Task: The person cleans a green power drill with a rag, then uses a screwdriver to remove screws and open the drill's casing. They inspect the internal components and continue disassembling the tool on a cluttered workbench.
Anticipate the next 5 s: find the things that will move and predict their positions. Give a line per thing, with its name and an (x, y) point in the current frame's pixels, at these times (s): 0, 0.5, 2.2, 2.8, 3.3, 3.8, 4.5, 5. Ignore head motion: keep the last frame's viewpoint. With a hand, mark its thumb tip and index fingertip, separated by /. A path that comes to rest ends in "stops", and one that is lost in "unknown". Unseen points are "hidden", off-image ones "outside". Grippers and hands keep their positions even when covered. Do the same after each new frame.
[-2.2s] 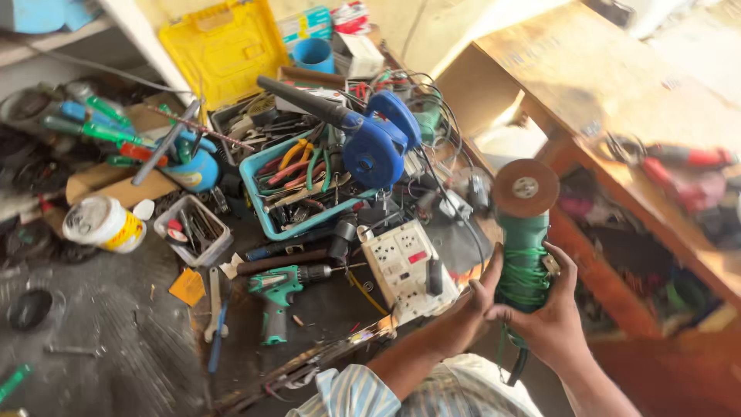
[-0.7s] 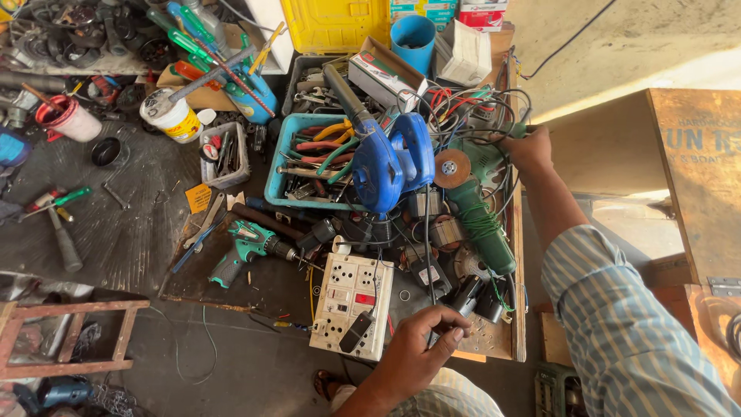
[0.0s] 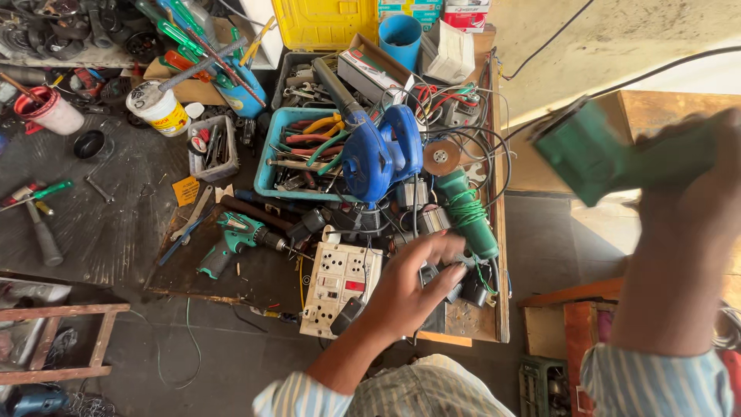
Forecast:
light green power tool body with black cord: (614, 156) (446, 275) (136, 403) outside outside outside outside outside
left hand: (459, 274)/(455, 241) (445, 305)/(440, 230) outside/(139, 343) outside outside outside outside/(1, 202) (0, 185)/(30, 174)
right hand: (720, 120)/(701, 124) (575, 241)/(552, 219) unknown

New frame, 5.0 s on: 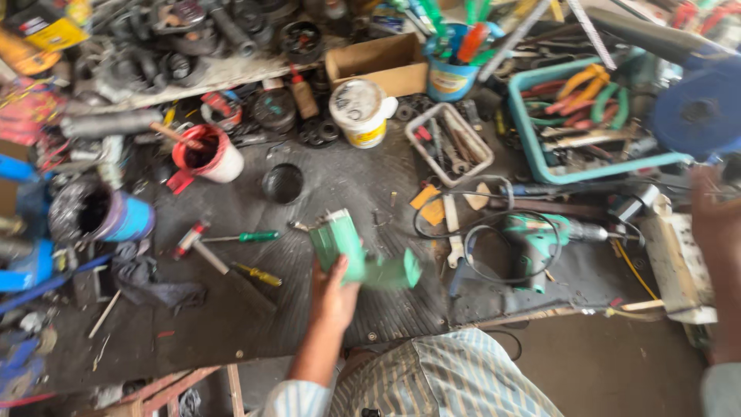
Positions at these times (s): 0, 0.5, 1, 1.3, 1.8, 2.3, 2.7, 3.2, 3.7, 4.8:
light green power tool body with black cord: (351, 255) (556, 192) (543, 235) (508, 267) (522, 260) (561, 251) outside outside outside hidden
left hand: (348, 260)/(336, 235) (565, 181)/(538, 151) (558, 239)/(525, 177) (525, 278)/(510, 206) (540, 272)/(521, 196) (580, 272)/(567, 178) outside outside outside (523, 416)/(531, 397)

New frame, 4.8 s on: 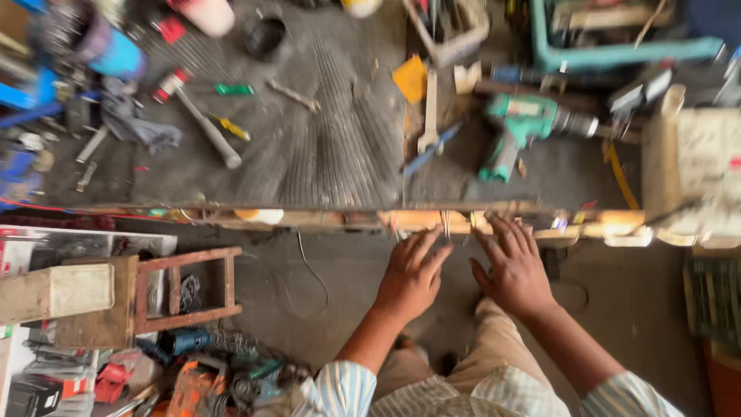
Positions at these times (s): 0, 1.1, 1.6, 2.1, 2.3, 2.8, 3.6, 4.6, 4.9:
green corded power drill: hidden hidden hidden hidden hidden (411, 247) (233, 241) (167, 115) (187, 106)
left hand: (437, 267)/(446, 244) (384, 206)/(375, 206) (379, 206)/(369, 205) (391, 215)/(376, 215) (423, 189)/(420, 189) (407, 262)/(418, 258) (196, 278)/(197, 230) (132, 153)/(134, 135) (175, 162)/(157, 120)
right hand: (477, 262)/(478, 228) (432, 224)/(437, 202) (416, 166)/(421, 152) (439, 161)/(443, 155) (432, 186)/(435, 183) (449, 241)/(450, 229) (307, 213)/(313, 194) (199, 136)/(196, 88) (192, 121)/(203, 67)

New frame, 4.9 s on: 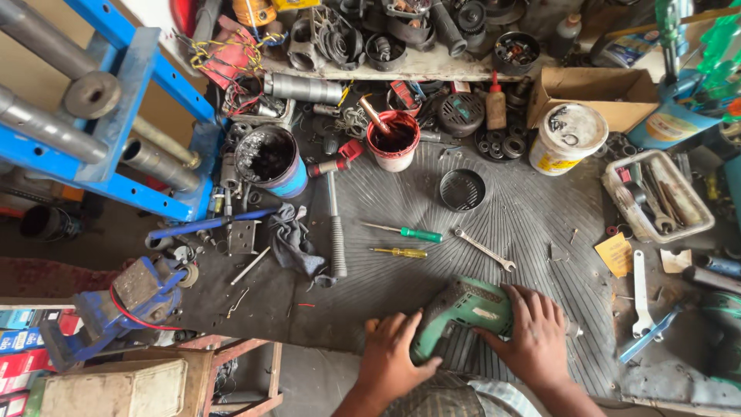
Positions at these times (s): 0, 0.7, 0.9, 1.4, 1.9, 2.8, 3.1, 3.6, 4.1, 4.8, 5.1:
green corded power drill: (469, 309) (446, 290) (444, 289) (437, 294) (472, 294) (513, 303) stops
green-handled screwdriver: (411, 233) (421, 232) (389, 219) (407, 251) (439, 274) (484, 295) (486, 284) (477, 299) (469, 305) (473, 301) (468, 282)
left hand: (438, 363)/(419, 311) (403, 232)/(409, 225) (385, 236)/(376, 206) (394, 264)/(385, 230) (434, 295)/(447, 279) (497, 309)/(483, 301) (473, 288)/(465, 285) (447, 281)/(442, 277) (465, 302)/(457, 300) (463, 303)/(459, 301) (459, 288)/(464, 287)
right hand: (476, 329)/(508, 281) (452, 313)/(488, 265) (439, 323)/(466, 283) (436, 322)/(444, 294) (469, 317)/(465, 295) (525, 325)/(522, 305) (526, 315)/(522, 296) (509, 323)/(506, 306) (499, 333)/(493, 321) (499, 326)/(496, 314) (502, 300)/(498, 302)

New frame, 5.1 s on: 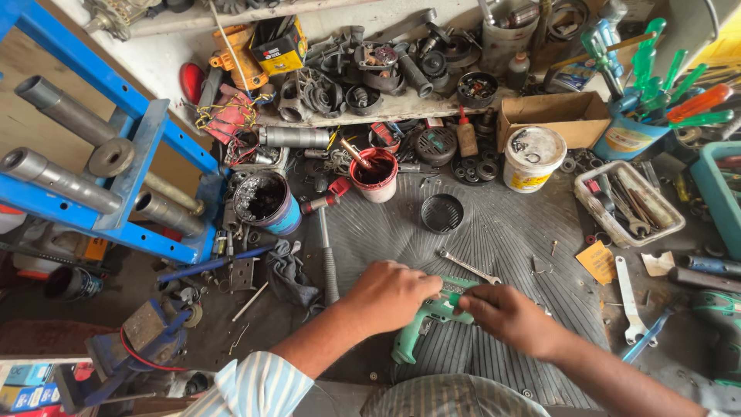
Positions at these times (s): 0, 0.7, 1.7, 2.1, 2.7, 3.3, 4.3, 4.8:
green corded power drill: (446, 301) (442, 296) (444, 289) (449, 313) (429, 378) (404, 388) (471, 322) (471, 322)
green-handled screwdriver: (452, 299) (397, 270) (400, 276) (413, 279) (392, 317) (397, 336) (408, 293) (411, 290)
left hand: (423, 294)/(427, 293) (407, 277)/(388, 247) (403, 283)/(397, 257) (422, 284)/(422, 258) (397, 313)/(398, 301) (405, 345)/(415, 317) (427, 298)/(419, 267) (425, 302)/(420, 271)
right hand: (462, 302)/(464, 307) (442, 314)/(444, 266) (440, 297)/(447, 265) (444, 281)/(453, 280) (435, 299)/(448, 299) (434, 306)/(443, 303) (412, 304)/(414, 287) (412, 307)/(410, 289)

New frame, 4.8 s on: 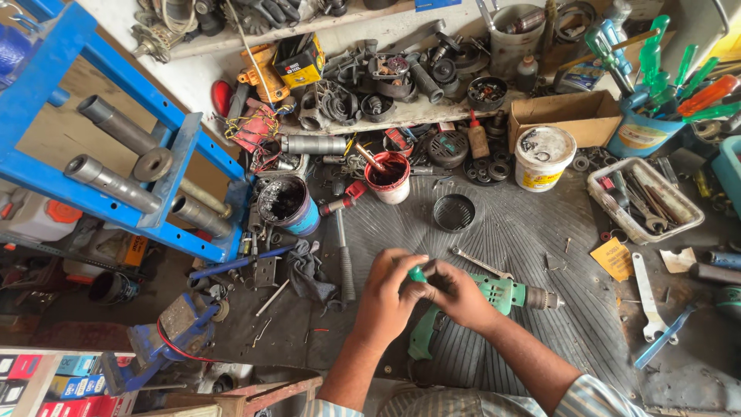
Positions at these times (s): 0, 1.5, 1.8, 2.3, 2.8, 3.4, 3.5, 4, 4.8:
left hand: (428, 284)/(423, 255) (433, 297)/(422, 259) (420, 286)/(426, 272) (430, 291)/(420, 286) (418, 296)/(421, 291) (426, 292)/(418, 274) (423, 293)/(411, 263) (421, 280)/(406, 257) (426, 271)/(421, 244)
right hand: (420, 294)/(418, 278) (430, 295)/(427, 287) (430, 293)/(427, 281) (428, 299)/(420, 271) (399, 291)/(396, 279) (410, 304)/(410, 274) (409, 295)/(412, 272) (419, 296)/(418, 281) (422, 295)/(423, 283)

